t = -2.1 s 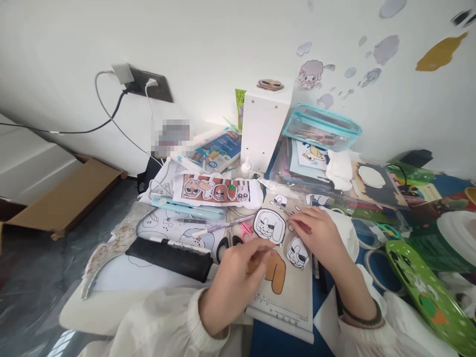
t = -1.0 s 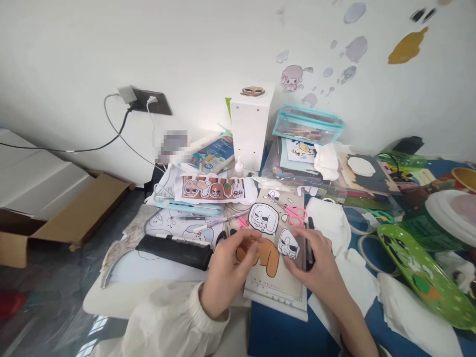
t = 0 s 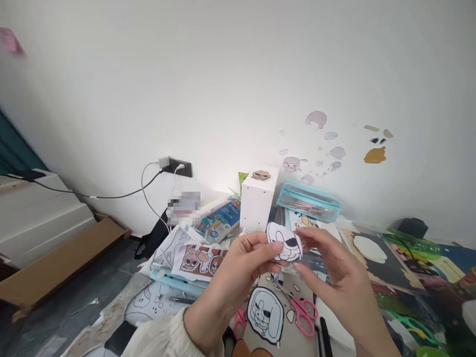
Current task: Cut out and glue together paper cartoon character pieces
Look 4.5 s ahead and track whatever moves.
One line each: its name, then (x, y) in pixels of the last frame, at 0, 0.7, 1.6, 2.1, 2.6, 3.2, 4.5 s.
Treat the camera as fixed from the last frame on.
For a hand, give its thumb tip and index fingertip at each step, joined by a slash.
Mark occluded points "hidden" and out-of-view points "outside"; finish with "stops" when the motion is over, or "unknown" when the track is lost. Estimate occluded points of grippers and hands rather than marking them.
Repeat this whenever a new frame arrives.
small black-and-white paper cartoon head cutout: (284, 244) (299, 259) (289, 259) (291, 262) stops
left hand: (286, 242)/(285, 251) (292, 247)/(295, 251) (286, 247)/(303, 261) (287, 250)/(303, 268) (288, 249)/(306, 265) (284, 248)/(305, 263) (285, 248)/(297, 274)
right hand: (298, 259)/(298, 232) (305, 270)/(305, 239) (295, 269)/(292, 245) (297, 272)/(294, 247) (298, 269)/(298, 248) stops

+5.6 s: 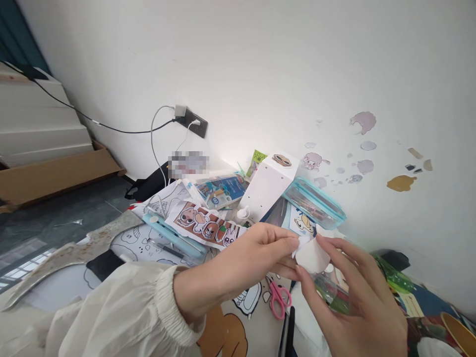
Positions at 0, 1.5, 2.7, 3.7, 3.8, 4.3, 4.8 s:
left hand: (306, 241)/(319, 266) (309, 248)/(310, 273) (311, 247)/(302, 263) (310, 252)/(302, 260) (310, 253)/(304, 260) (310, 256)/(302, 260) (310, 255)/(307, 261)
right hand: (311, 263)/(317, 241) (312, 265)/(318, 243) (308, 264)/(313, 239) (307, 263)/(314, 236) (311, 265)/(318, 238) (315, 266)/(322, 240) (332, 254)/(325, 241)

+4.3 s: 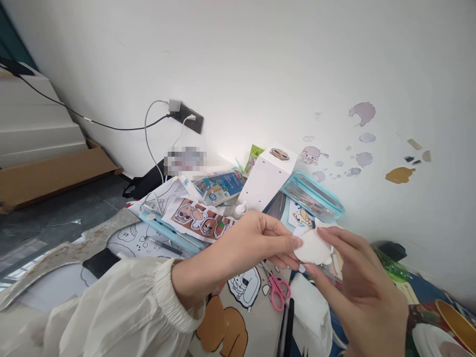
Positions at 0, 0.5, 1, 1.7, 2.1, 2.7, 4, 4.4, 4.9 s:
small black-and-white paper cartoon head cutout: (312, 247) (314, 246) (316, 244) (327, 242) (334, 259) (319, 259) (325, 249) stops
left hand: (307, 250)/(300, 254) (308, 248)/(305, 255) (307, 226)/(306, 257) (302, 255)/(312, 253) (300, 251)/(315, 236) (322, 267)/(309, 260) (309, 250)/(306, 242) (300, 249)/(306, 241) (310, 252)/(304, 243)
right hand: (313, 259)/(320, 234) (330, 247)/(323, 234) (322, 250)/(319, 260) (336, 250)/(314, 254) (335, 259)/(325, 282) (319, 257)/(321, 291) (322, 252)/(322, 280) (323, 253)/(319, 269) (326, 255)/(325, 274)

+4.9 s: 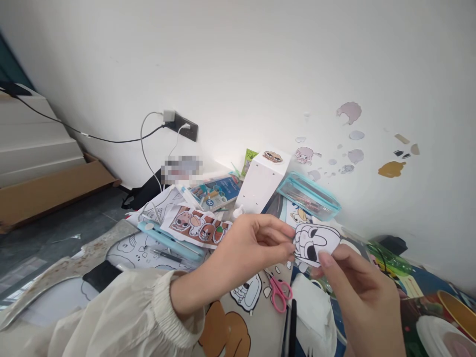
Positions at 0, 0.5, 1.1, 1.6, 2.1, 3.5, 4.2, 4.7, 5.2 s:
small black-and-white paper cartoon head cutout: (315, 244) (316, 254) (318, 256) (319, 256) (319, 254) (316, 254) (315, 263) (318, 265) (323, 265)
left hand: (301, 250)/(296, 242) (299, 253)/(296, 245) (308, 260)/(302, 258) (307, 257)/(302, 265) (303, 255)/(300, 268) (304, 260)/(299, 266) (298, 268)/(295, 280) (314, 263)/(311, 265) (314, 256)/(317, 254)
right hand: (318, 252)/(319, 271) (317, 253)/(312, 246) (321, 255)/(315, 267) (330, 248)/(338, 252) (338, 247)/(342, 247) (326, 247)/(336, 245) (315, 251)/(315, 241) (317, 257)/(326, 250) (322, 255)/(331, 246)

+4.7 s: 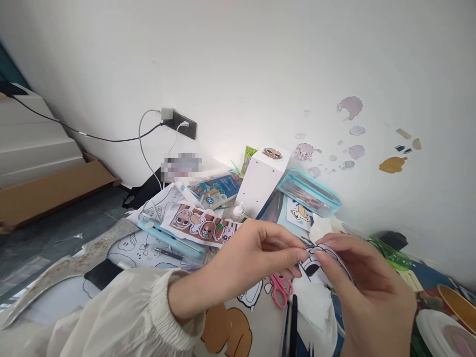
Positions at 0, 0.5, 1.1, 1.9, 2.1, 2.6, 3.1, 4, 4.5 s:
left hand: (315, 259)/(311, 260) (314, 252)/(318, 250) (316, 257)/(319, 258) (312, 267)/(320, 268) (312, 267)/(317, 268) (302, 265)/(315, 266) (308, 262)/(309, 265) (305, 259)/(308, 265) (306, 258)/(307, 264)
right hand: (318, 253)/(327, 246) (322, 251)/(331, 241) (327, 256)/(333, 254) (320, 268)/(330, 258) (317, 267)/(332, 255) unknown

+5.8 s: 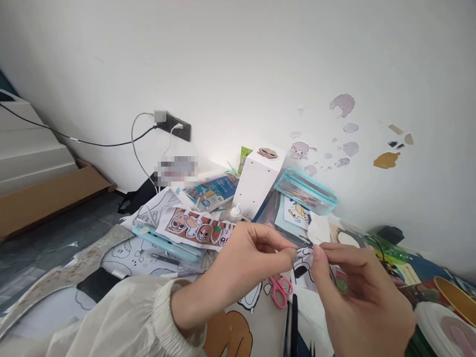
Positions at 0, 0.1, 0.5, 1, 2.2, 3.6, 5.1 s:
small black-and-white paper cartoon head cutout: (306, 262) (306, 262) (307, 263) (313, 269) (305, 261) (310, 270) (315, 278)
left hand: (294, 262)/(299, 264) (295, 262)/(299, 264) (301, 253)/(304, 263) (304, 244)/(305, 265) (291, 252)/(290, 257) (301, 247)/(297, 260) (308, 252)/(298, 252)
right hand: (316, 248)/(323, 258) (317, 248)/(323, 252) (312, 250)/(311, 253) (317, 247)/(314, 252) (313, 259)/(318, 262) (320, 253)/(321, 263) (327, 261)/(327, 272)

